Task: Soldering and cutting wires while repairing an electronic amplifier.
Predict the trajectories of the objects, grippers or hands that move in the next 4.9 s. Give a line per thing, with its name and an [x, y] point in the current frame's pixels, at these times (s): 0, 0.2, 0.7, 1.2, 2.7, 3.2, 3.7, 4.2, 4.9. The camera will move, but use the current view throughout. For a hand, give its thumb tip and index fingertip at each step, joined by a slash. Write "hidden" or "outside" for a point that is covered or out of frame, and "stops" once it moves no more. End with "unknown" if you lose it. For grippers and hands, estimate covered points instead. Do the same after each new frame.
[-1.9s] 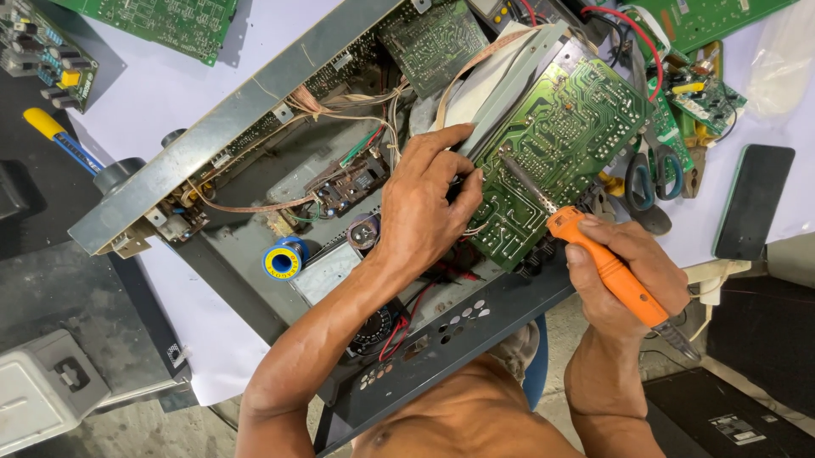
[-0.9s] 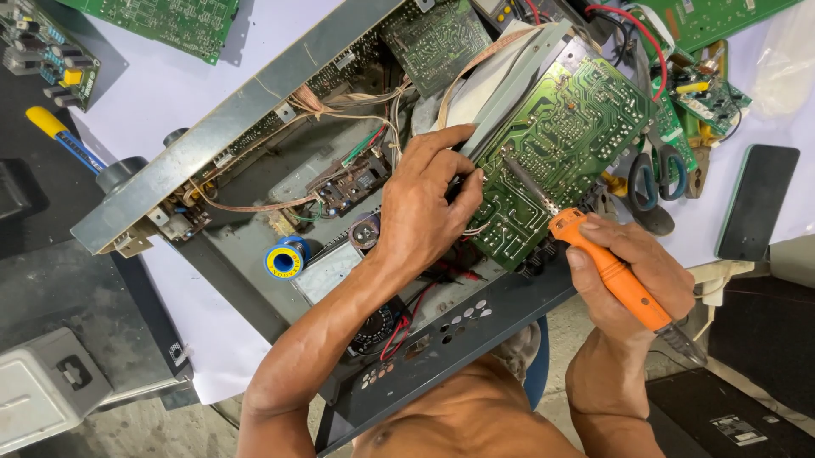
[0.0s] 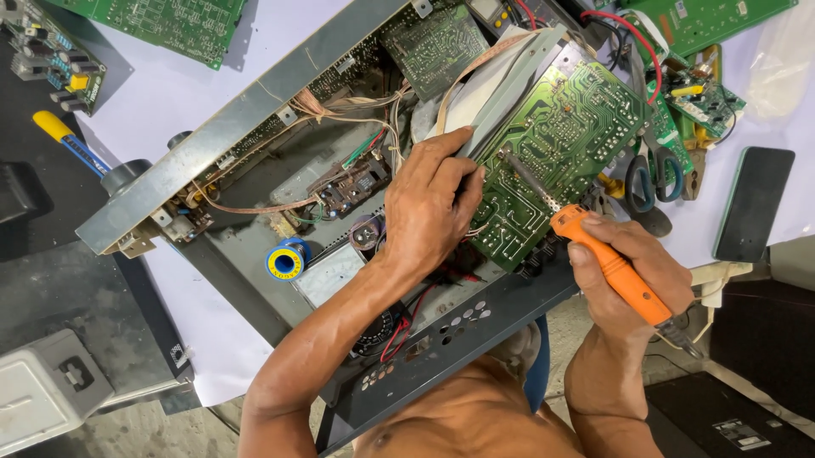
orange soldering iron: [604, 256] [601, 253] [600, 257] [595, 258] outside outside hidden hidden hidden
short piece of silver solder wire: [489, 159] [489, 159] [489, 160] [488, 160] [457, 232] [459, 264] [480, 250] [486, 245] [488, 244]
left hand: [482, 166]/[469, 168] [482, 168]/[470, 168] [482, 167]/[469, 168] [482, 166]/[471, 166] [447, 230]/[438, 230] [445, 274]/[438, 266] [470, 258]/[465, 250] [477, 256]/[472, 249] [478, 256]/[473, 248]
right hand: [575, 247]/[602, 225] [573, 246]/[599, 224] [571, 248]/[595, 227] [567, 248]/[591, 230] outside outside unknown

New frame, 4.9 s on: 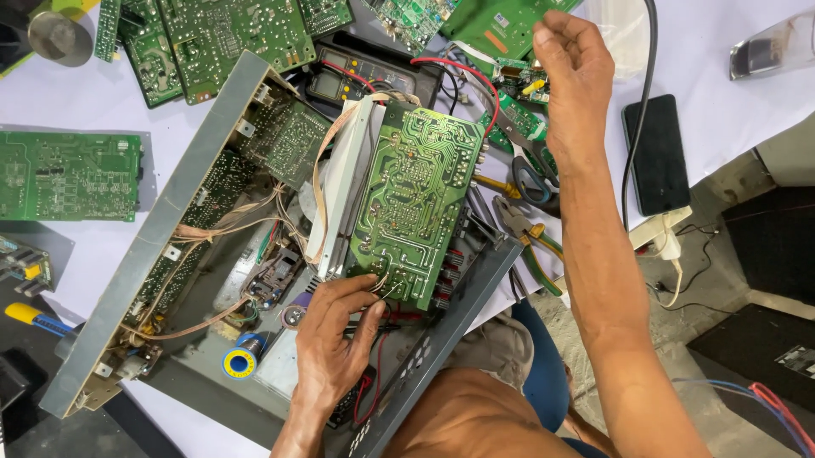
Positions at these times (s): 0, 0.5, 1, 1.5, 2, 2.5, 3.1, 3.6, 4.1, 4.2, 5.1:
bunch of thin red and coloured wires: [768, 401] [768, 401] [768, 401] [768, 401] [768, 401] [768, 401] [575, 171] [591, 152] [548, 153] [554, 151] [577, 179]
blue wire: [719, 384] [719, 384] [719, 384] [719, 384] [719, 384] [719, 384] [598, 157] [633, 111] [523, 112] [521, 114] [468, 166]
short piece of silver solder wire: [388, 291] [378, 315] [347, 314] [340, 314] [345, 315] [355, 322] [349, 300] hidden hidden hidden hidden
left hand: [382, 306]/[376, 300] [368, 324]/[359, 317] [342, 324]/[332, 323] [335, 325]/[327, 320] [339, 327]/[329, 323] [347, 331]/[339, 329] [342, 315]/[331, 310] [342, 219]/[346, 213] [560, 156]/[541, 174] [559, 147]/[513, 185] [477, 207]/[512, 187]
right hand: [541, 35]/[546, 16] [545, 47]/[539, 37] [529, 98]/[526, 85] [498, 172]/[509, 131] [503, 175]/[509, 143] [628, 213]/[615, 195] [581, 183]/[589, 194] [596, 142]/[605, 148] [546, 157]/[547, 163] [555, 156]/[557, 164] [593, 136]/[591, 119]

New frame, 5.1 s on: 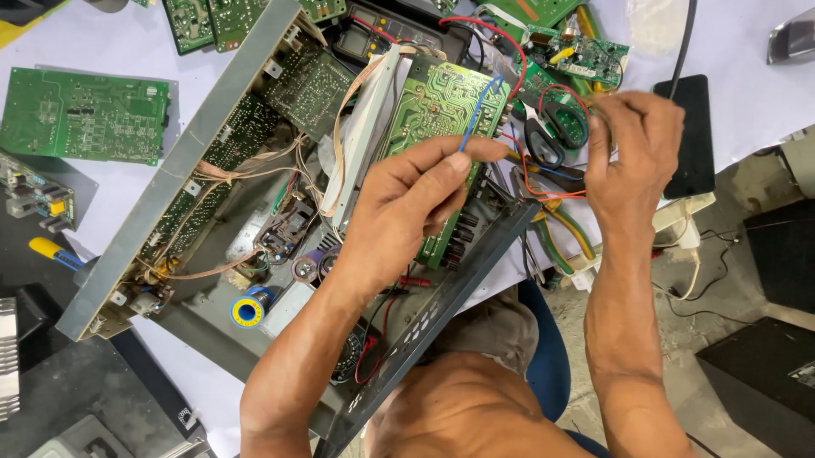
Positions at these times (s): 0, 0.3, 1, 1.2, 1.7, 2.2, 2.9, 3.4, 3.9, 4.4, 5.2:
scissors with black and blue handles: [540, 125] [536, 126] [593, 215] [592, 221] [623, 152] [516, 195] [434, 217] [427, 252] [425, 265] [477, 263] [522, 264]
bunch of thin red and coloured wires: [570, 146] [589, 186] stops
blue wire: [467, 135] [437, 204] [351, 208] [346, 211] [324, 224] [357, 267] [362, 258] [365, 253] [386, 259] [436, 261] [479, 261]
left hand: [465, 158]/[503, 146] [425, 233]/[467, 225] [335, 231]/[354, 226] [334, 237]/[352, 230] [302, 253]/[326, 251] [328, 293]/[353, 290] [381, 290]/[391, 257] [341, 261]/[357, 259] [360, 268]/[382, 267] [408, 268]/[432, 264] [507, 254]/[518, 254]
right hand: [595, 116]/[596, 100] [547, 148]/[564, 117] [603, 264]/[606, 217] [604, 259]/[601, 201] [708, 201]/[588, 179] [488, 290]/[478, 196] [405, 273]/[405, 214] [435, 301]/[424, 222] [431, 308]/[417, 238] [472, 291]/[475, 227] [504, 314]/[523, 264]

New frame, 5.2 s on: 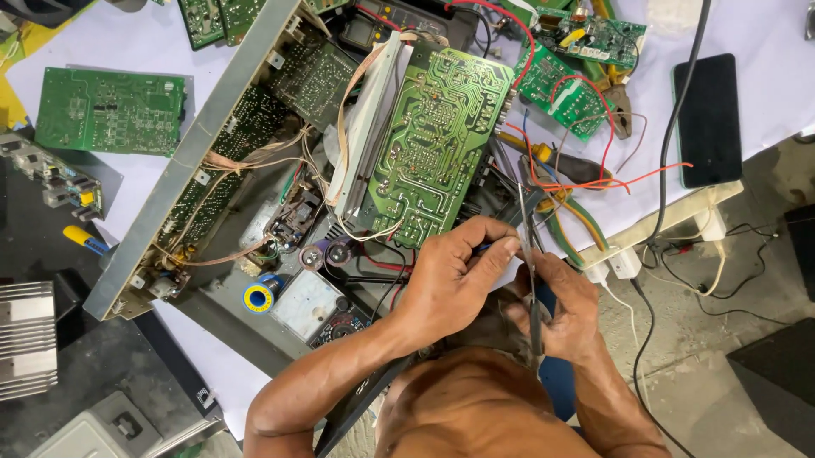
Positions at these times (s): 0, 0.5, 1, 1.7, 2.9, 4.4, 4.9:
scissors with black and blue handles: [528, 252] [529, 261] [527, 262] [522, 265] [563, 188] [544, 108] [544, 108]
blue wire: [481, 248] [474, 250] [472, 246] hidden [445, 232] [342, 339] [296, 343]
left hand: [508, 240]/[520, 240] [504, 241]/[513, 244] [497, 239]/[510, 244] [497, 247]/[503, 249] [462, 236]/[472, 235] [331, 227]/[329, 228] [291, 293]/[295, 287]
right hand: [510, 303]/[530, 252] [514, 294]/[533, 248] [507, 287]/[529, 241] [507, 295]/[520, 250] [534, 240]/[584, 198] outside unknown

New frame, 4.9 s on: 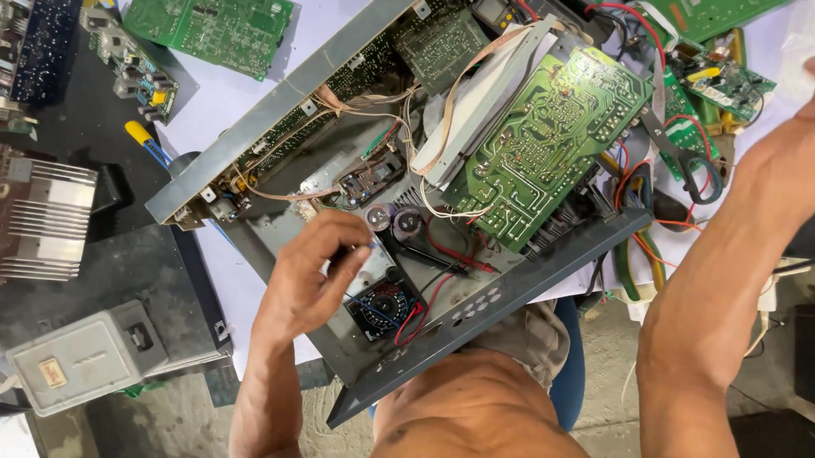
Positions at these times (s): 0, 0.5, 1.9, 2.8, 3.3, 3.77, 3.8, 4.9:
orange soldering iron: hidden [542, 237] [547, 262] [608, 288] [607, 308] stops
blue wire: [363, 295] [418, 275] [436, 264] [464, 257] [467, 242] stops
short piece of silver solder wire: hidden [445, 246] [469, 250] [449, 228] [458, 227] stops
left hand: [370, 245]/[375, 241] [411, 274]/[420, 272] [426, 273]/[430, 256] [456, 260]/[452, 260] [460, 246]/[458, 249] stops

